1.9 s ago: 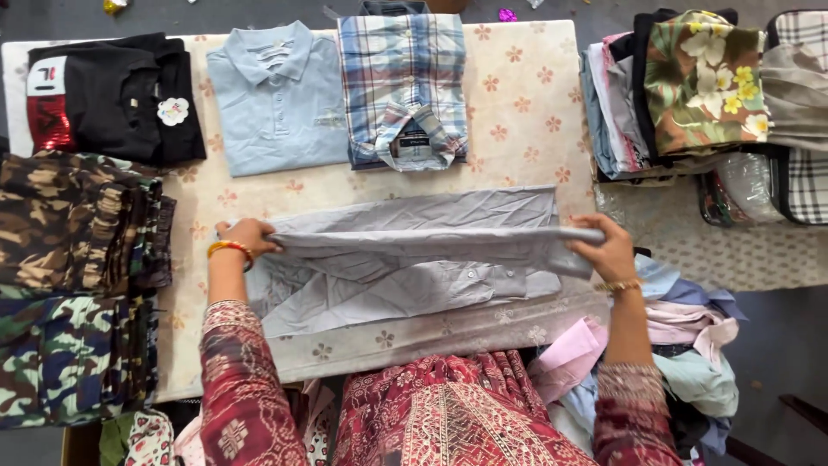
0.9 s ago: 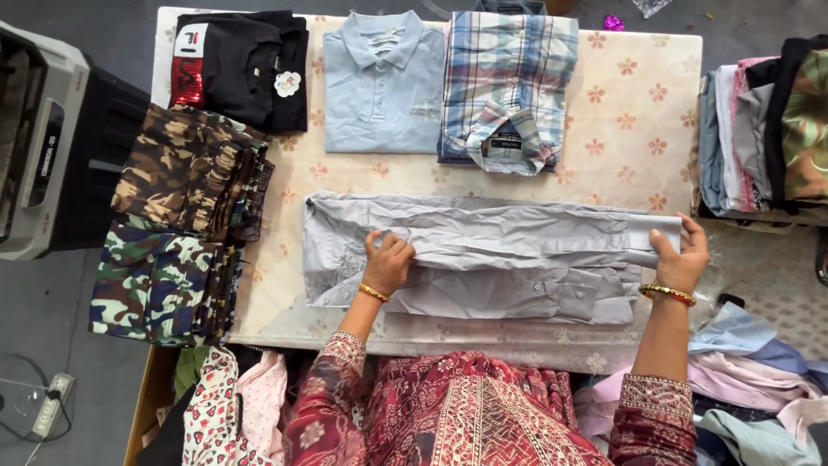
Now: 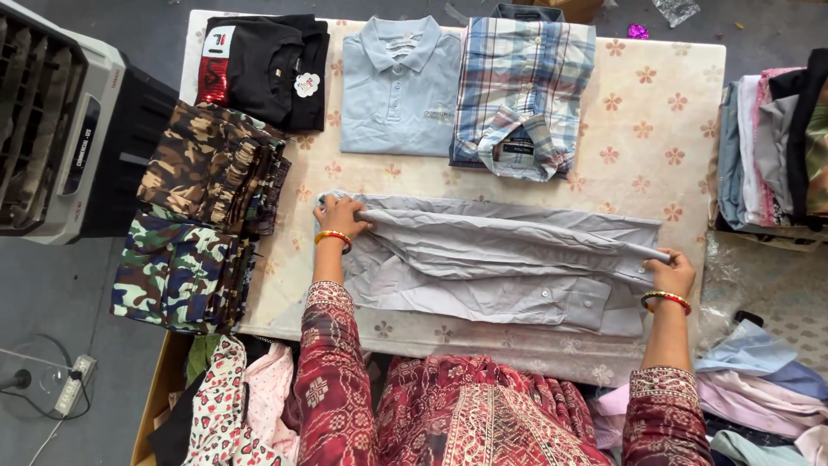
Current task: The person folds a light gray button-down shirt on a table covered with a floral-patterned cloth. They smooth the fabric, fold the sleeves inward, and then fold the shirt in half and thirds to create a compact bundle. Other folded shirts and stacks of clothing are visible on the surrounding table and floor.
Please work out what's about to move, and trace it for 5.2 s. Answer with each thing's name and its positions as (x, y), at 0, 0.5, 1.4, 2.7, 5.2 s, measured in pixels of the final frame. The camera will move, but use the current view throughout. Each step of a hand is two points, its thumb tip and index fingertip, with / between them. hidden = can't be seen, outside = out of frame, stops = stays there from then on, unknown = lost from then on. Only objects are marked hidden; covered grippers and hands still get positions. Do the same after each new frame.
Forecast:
light gray button-down shirt: (492, 261) (487, 261) (483, 272) (472, 278) (491, 276)
left hand: (371, 227)/(361, 211) (316, 209)/(311, 199) (317, 198)/(322, 190) (338, 208)/(323, 185) (342, 226)/(348, 216)
right hand: (646, 261)/(658, 248) (633, 247)/(658, 229) (646, 246)/(664, 232) (646, 246)/(653, 246) unknown

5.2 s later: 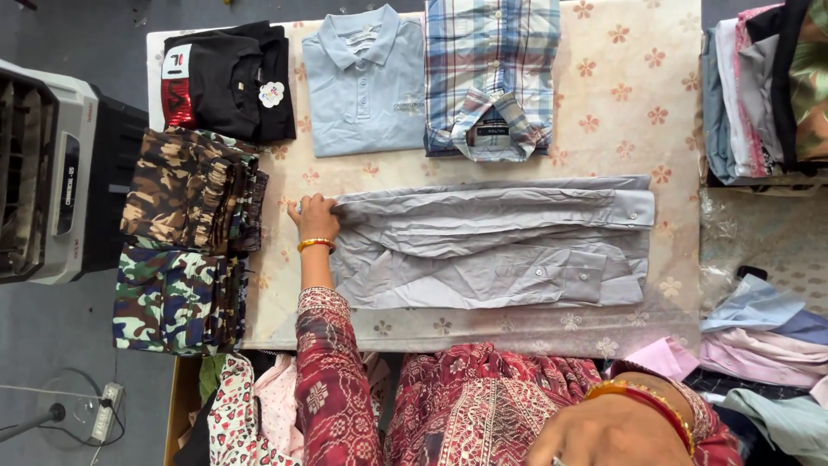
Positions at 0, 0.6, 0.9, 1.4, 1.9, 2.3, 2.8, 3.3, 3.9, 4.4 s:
light gray button-down shirt: (486, 246) (475, 232) (494, 229) (495, 238) (499, 235) (482, 237) (468, 234) (469, 239) (477, 233) (470, 231)
left hand: (331, 215)/(335, 204) (349, 200)/(342, 196) (349, 199)/(330, 196) (371, 213)/(356, 191) (336, 216)/(332, 201) (347, 284)/(337, 275) (383, 256)/(372, 246) (383, 293)/(383, 288) (388, 245)/(377, 237) (400, 274)/(380, 249)

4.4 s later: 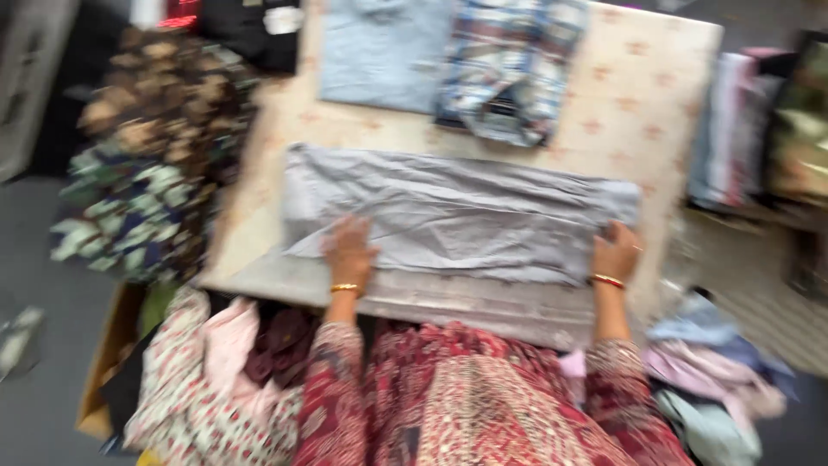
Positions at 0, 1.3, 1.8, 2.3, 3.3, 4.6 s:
left hand: (380, 248)/(366, 218) (387, 255)/(372, 227) (446, 213)/(448, 205) (472, 243)/(481, 224) (436, 252)/(428, 220) (353, 191)/(359, 184)
right hand: (596, 240)/(609, 224) (562, 253)/(582, 245) (581, 262)/(604, 245) (629, 209)/(640, 196) (522, 202)/(530, 170) (519, 332)/(510, 310)

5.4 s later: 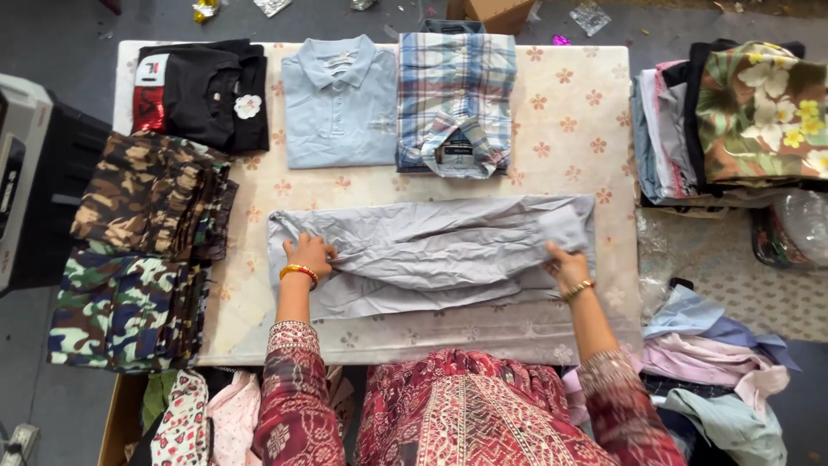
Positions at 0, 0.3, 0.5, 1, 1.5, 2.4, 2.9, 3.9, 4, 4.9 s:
light gray button-down shirt: (435, 255) (420, 260) (422, 257) (432, 261) (435, 253) (425, 251) (422, 258) (397, 265) stops
left hand: (329, 265)/(334, 260) (360, 270)/(353, 262) (358, 274)/(353, 260) (366, 268)/(359, 263) (410, 259)/(409, 242) (389, 253)/(380, 231) (531, 245)/(529, 234) (474, 278)/(458, 245) (472, 278)/(469, 252) (461, 259)/(471, 258)
right hand: (551, 243)/(559, 236) (555, 229)/(560, 229) (553, 236)/(562, 233) (549, 234)/(567, 226) (452, 261)/(453, 231) (542, 242)/(568, 220) (565, 246)/(579, 234) (504, 280)/(504, 256) (500, 279)/(500, 259) (487, 276)/(490, 260)

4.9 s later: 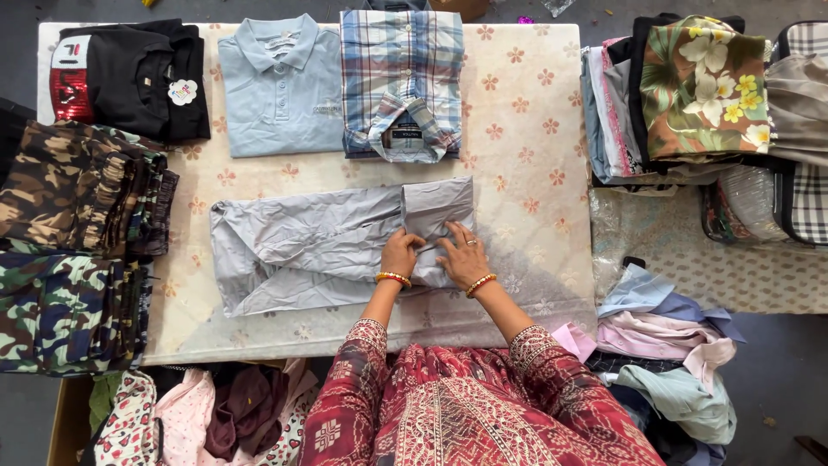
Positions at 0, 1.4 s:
left hand: (412, 244)/(422, 243) (422, 252)/(434, 230)
right hand: (436, 261)/(439, 244) (445, 238)/(469, 202)

